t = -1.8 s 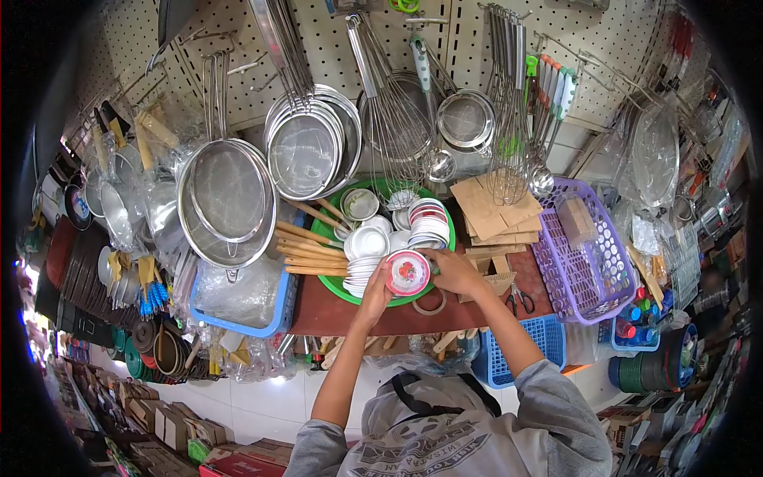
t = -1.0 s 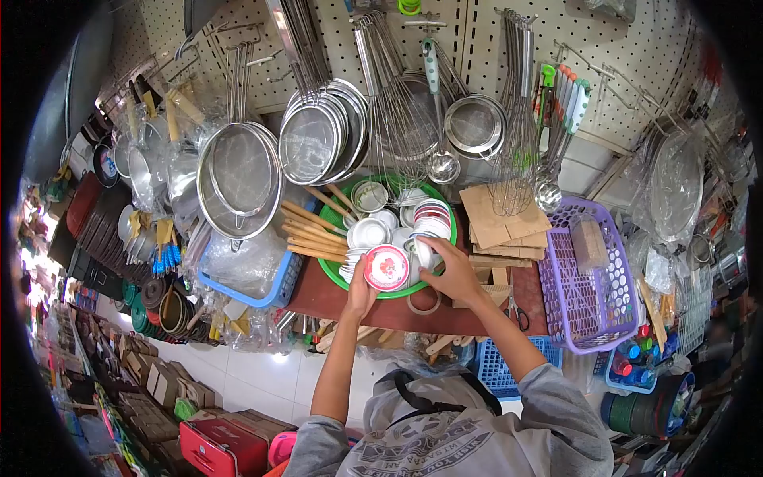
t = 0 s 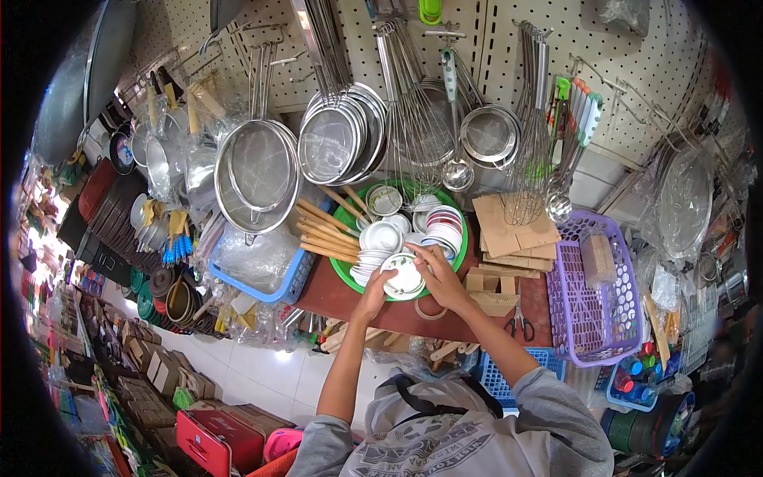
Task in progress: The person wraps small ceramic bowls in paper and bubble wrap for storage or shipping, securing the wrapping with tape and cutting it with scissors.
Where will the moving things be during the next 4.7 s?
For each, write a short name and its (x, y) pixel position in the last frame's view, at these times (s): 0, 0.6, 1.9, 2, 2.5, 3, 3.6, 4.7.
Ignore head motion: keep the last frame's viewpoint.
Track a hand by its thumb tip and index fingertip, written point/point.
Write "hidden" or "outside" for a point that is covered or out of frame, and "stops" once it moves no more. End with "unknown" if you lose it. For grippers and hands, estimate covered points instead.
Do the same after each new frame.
white bowl with green pattern: (403, 275) (399, 275) (395, 288) (394, 290) hidden hidden hidden hidden
blue-patterned bowl: hidden hidden hidden hidden hidden (432, 266) (449, 257) (446, 298)
left hand: (393, 269)/(399, 262) (383, 263)/(398, 260) (393, 261)/(409, 263) (395, 263)/(410, 265) (390, 271)/(402, 270) (395, 272)/(403, 273) (393, 262)/(411, 268) (448, 287)/(447, 281)
right hand: (416, 262)/(409, 249) (421, 288)/(421, 254) (431, 266)/(419, 257) (426, 268)/(413, 257) (431, 263)/(434, 252) (426, 271)/(433, 264) (467, 252)/(467, 247) (456, 290)/(457, 282)

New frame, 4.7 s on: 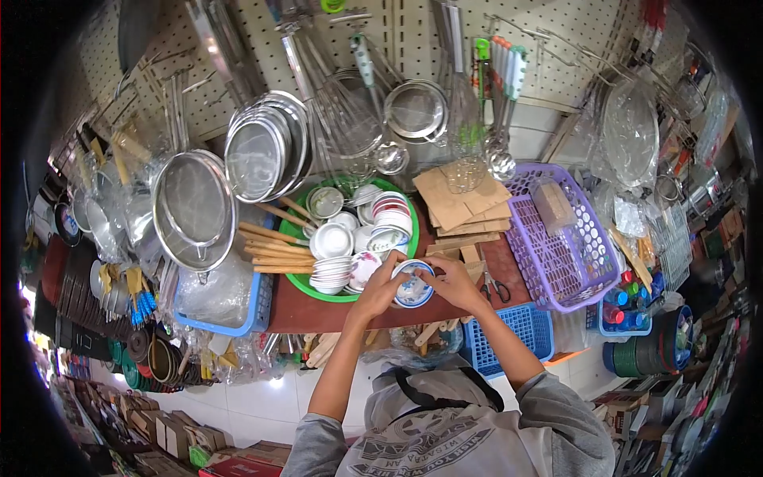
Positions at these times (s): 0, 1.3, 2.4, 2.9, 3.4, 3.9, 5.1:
blue-patterned bowl: (411, 283) (480, 253) (482, 275) (464, 275) (463, 276) (482, 260) (469, 284)
small cardboard box: (463, 260) (463, 274) (463, 279) (467, 287) stops
left hand: (409, 272)/(407, 266) (468, 289)/(457, 284) (460, 304)/(439, 260) (457, 302)/(446, 259) (472, 299)/(452, 260) (466, 296)/(444, 263) (455, 301)/(437, 265)
right hand: (418, 272)/(418, 264) (482, 245)/(474, 241) (486, 268)/(483, 261) (470, 264)/(470, 264) (463, 269)/(460, 268) (489, 253)/(480, 251) (466, 274)/(459, 267)

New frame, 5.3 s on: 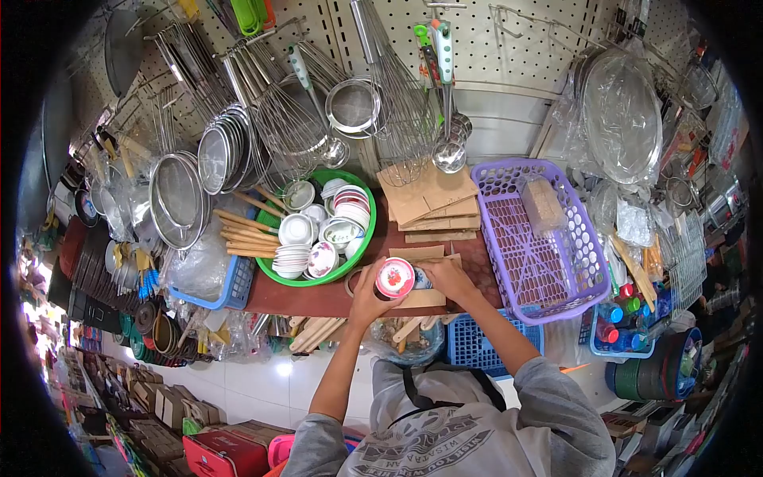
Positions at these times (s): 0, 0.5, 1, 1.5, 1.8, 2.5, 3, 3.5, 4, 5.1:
red-rimmed floral bowl: hidden hidden hidden hidden hidden hidden (396, 280) (391, 275) (393, 275) (418, 275)
white bowl with green pattern: hidden hidden hidden (394, 271) (390, 275) (404, 273) (413, 270) (427, 268) (422, 273) hidden
red-rimmed floral bowl: (395, 278) (401, 277) (412, 273) (437, 260) (426, 273) (429, 277) hidden hidden hidden hidden
left hand: (404, 297)/(384, 257) (410, 296)/(394, 258) (413, 296)/(401, 255) (403, 291)/(383, 254) (399, 294)/(380, 258) (411, 293)/(397, 253) (412, 295)/(402, 255) (400, 294)/(383, 257) (402, 294)/(389, 258) unknown
right hand: (427, 272)/(420, 265) (416, 276)/(422, 265) (425, 268)/(428, 264) (448, 253)/(450, 246) (431, 267)/(431, 259) (420, 269)/(425, 263) (423, 265)/(426, 263) (440, 262)/(441, 255) (430, 266)/(430, 257) (429, 269)/(432, 266)

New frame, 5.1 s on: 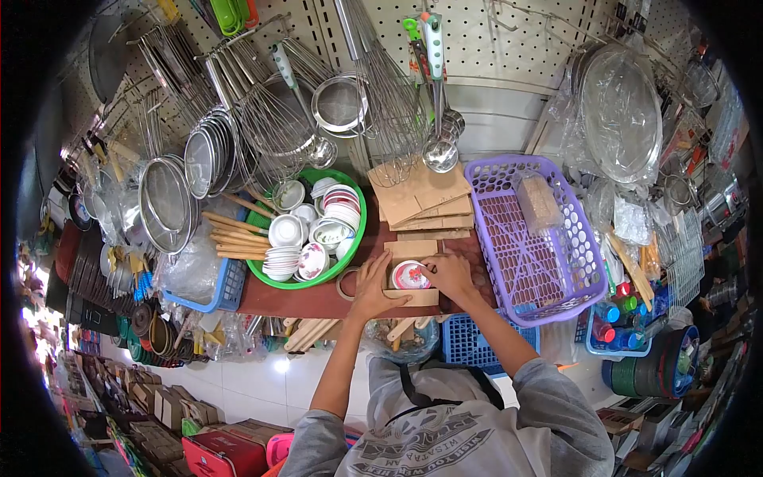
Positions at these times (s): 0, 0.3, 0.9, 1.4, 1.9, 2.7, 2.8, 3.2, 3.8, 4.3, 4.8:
roll of tape: (351, 284) (351, 284) (351, 284) (351, 284) (351, 284) (351, 284) (351, 284) (351, 284) (346, 290) (337, 315) (342, 281)
right hand: (421, 270)/(425, 267) (429, 263)/(428, 256) (430, 273)/(442, 243) (431, 273)/(434, 249) (438, 275)/(435, 264) (410, 286)/(433, 288) (407, 284)/(429, 285) (408, 284)/(429, 278) (349, 313)/(347, 301) (340, 322)/(348, 319) (341, 297)/(343, 306)

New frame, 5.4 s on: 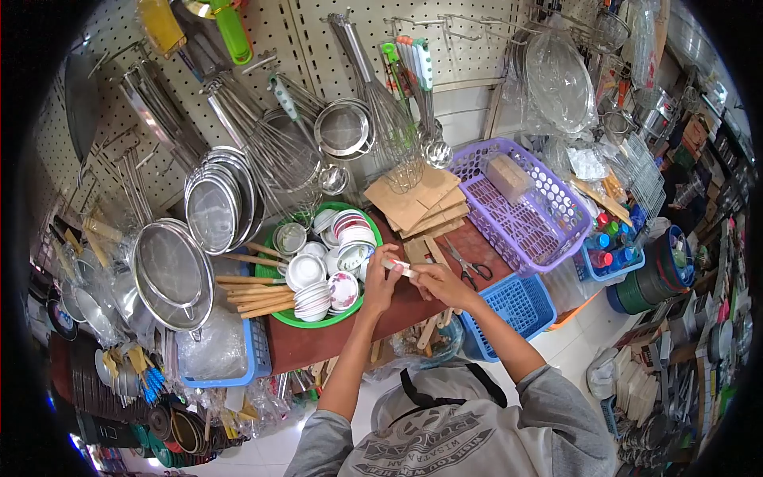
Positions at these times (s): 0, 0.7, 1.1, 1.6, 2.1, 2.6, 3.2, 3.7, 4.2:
left hand: (402, 263)/(395, 247) (388, 247)/(397, 241) (399, 252)/(395, 235) (405, 251)/(401, 236) (407, 250)/(406, 238) (406, 252)/(404, 238) (403, 253)/(401, 236) (398, 253)/(398, 236) (408, 257)/(406, 241)
right hand: (412, 277)/(416, 288) (422, 258)/(430, 269) (425, 263)/(428, 269) (426, 265)/(429, 269) (427, 262)/(430, 270) (427, 263)/(430, 270) (425, 268)/(428, 277) (422, 267)/(424, 274) (423, 266)/(430, 273)

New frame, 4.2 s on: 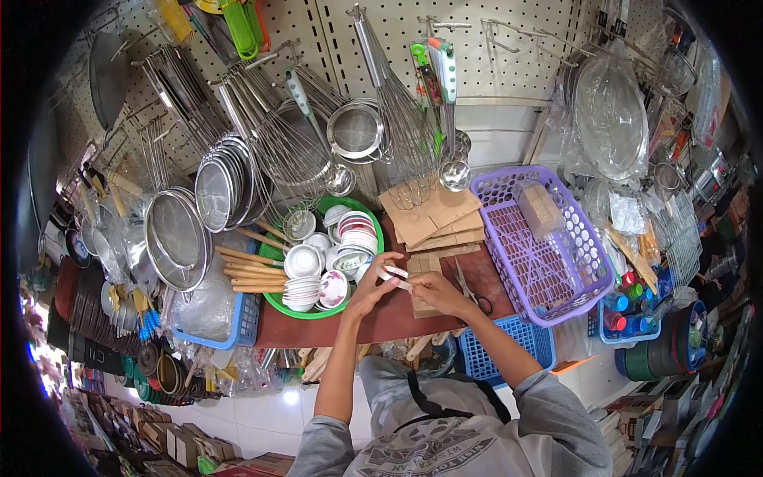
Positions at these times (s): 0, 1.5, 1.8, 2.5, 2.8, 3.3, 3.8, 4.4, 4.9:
left hand: (394, 277)/(402, 258) (401, 272)/(403, 250) (397, 269)/(401, 250) (382, 258)/(398, 249) (389, 262)/(400, 251) (389, 269)/(394, 250) (383, 271)/(396, 255) (378, 266)/(394, 251) (372, 261)/(391, 247)
right hand: (410, 289)/(417, 297) (418, 287)/(424, 295) (416, 287)/(421, 295) (408, 284)/(414, 296) (407, 286)/(414, 297) (407, 288)/(411, 303) (401, 295)/(402, 306) (401, 293)/(401, 302) (401, 286)/(402, 295)

